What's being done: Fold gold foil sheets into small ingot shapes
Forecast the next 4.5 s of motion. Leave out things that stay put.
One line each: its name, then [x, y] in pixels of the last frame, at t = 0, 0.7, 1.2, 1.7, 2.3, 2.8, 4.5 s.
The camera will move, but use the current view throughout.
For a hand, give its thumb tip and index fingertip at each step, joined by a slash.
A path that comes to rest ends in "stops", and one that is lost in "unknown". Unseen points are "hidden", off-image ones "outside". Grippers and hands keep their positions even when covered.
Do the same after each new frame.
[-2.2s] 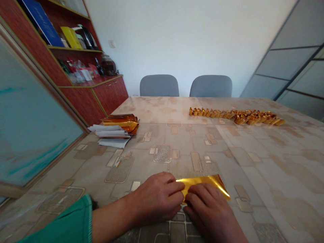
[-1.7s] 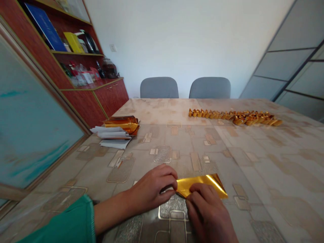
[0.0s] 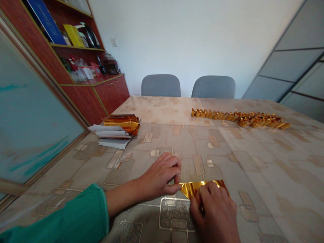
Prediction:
gold foil sheet: [204, 189] [206, 189] [205, 189] [203, 190] [203, 190] [205, 191] [194, 216]
left hand: [179, 184]/[176, 184] [188, 207]/[195, 197] [182, 221]/[196, 207] [181, 220]/[196, 205] [172, 218]/[189, 193] [174, 216]/[187, 194] [188, 199]/[197, 197]
right hand: [198, 194]/[198, 201] [198, 193]/[196, 197] [202, 200]/[192, 189] [200, 200]/[190, 186] [205, 214]/[192, 199] [205, 214]/[190, 199] unknown

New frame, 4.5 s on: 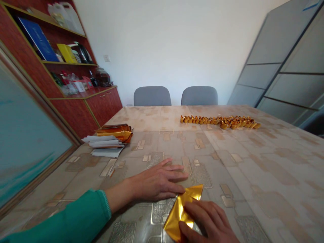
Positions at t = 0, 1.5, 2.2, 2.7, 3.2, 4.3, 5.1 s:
gold foil sheet: [183, 211] [189, 192] [188, 188] [186, 194] [186, 190] [186, 189] [189, 191]
left hand: [177, 196]/[185, 194] [177, 207]/[177, 214] [171, 199]/[173, 205] [170, 215]/[172, 211] [169, 202]/[168, 206] [172, 200]/[175, 204] [180, 216]/[186, 208]

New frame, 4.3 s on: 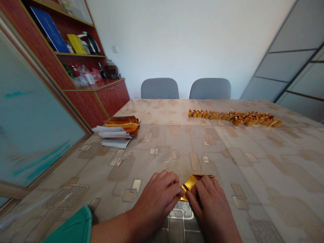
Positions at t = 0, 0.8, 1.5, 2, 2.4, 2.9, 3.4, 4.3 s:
left hand: [178, 194]/[182, 198] [187, 212]/[192, 204] [190, 204]/[191, 202] [188, 202]/[190, 200] [187, 202]/[192, 200] [187, 202]/[189, 200] [186, 204]/[188, 200] [184, 196]/[186, 181]
right hand: [190, 186]/[192, 197] [208, 218]/[197, 202] [205, 192]/[199, 188] [202, 190]/[198, 179] [210, 190]/[206, 178] [215, 198]/[210, 181] [200, 221]/[194, 203] [208, 184]/[202, 182]

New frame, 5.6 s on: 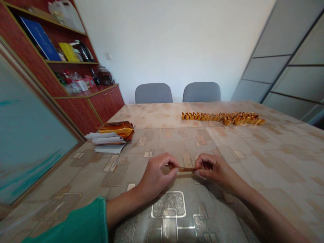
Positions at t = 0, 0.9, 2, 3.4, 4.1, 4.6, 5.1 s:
gold foil sheet: [186, 169] [186, 181] [182, 180] [185, 187] [189, 190] [189, 189] [188, 185]
left hand: [176, 169]/[177, 172] [171, 186]/[176, 189] [172, 183]/[171, 187] [178, 187]/[180, 191] [182, 210]/[187, 193] [177, 218]/[185, 193] [179, 219]/[184, 193]
right hand: [195, 174]/[199, 173] [197, 185]/[195, 190] [192, 179]/[192, 185] [196, 194]/[192, 198] [203, 203]/[196, 205] [207, 196]/[198, 198] [207, 193]/[198, 198]

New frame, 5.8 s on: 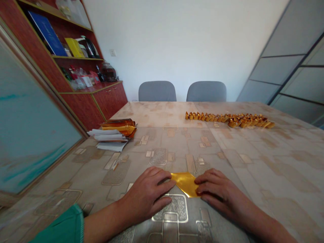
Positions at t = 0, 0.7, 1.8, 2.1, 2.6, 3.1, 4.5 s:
left hand: [174, 200]/[177, 186] [172, 201]/[177, 184] [171, 202]/[177, 185] [170, 202]/[177, 185] [170, 202]/[177, 186] [169, 205]/[177, 188] [172, 211]/[180, 190]
right hand: [201, 195]/[197, 198] [198, 191]/[193, 190] [197, 186]/[194, 187] [198, 185]/[195, 186] [206, 187]/[195, 184] [204, 186]/[197, 181] [202, 189]/[193, 190]

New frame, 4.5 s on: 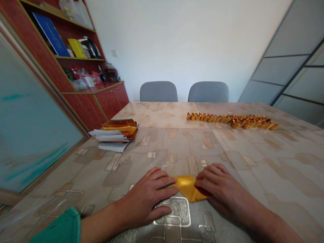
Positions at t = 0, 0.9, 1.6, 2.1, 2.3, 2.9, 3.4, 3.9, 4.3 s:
left hand: [174, 214]/[182, 193] [176, 217]/[184, 193] [185, 227]/[189, 190] [184, 227]/[189, 191] [183, 225]/[190, 191] [182, 225]/[192, 189] [182, 224]/[192, 192] [177, 224]/[191, 193] [176, 220]/[189, 193]
right hand: [205, 192]/[196, 193] [197, 183]/[200, 193] [196, 182]/[200, 186] [198, 182]/[201, 185] [198, 182]/[201, 185] [197, 189]/[192, 184] [199, 200]/[190, 185] [200, 220]/[190, 190] [200, 223]/[190, 191]

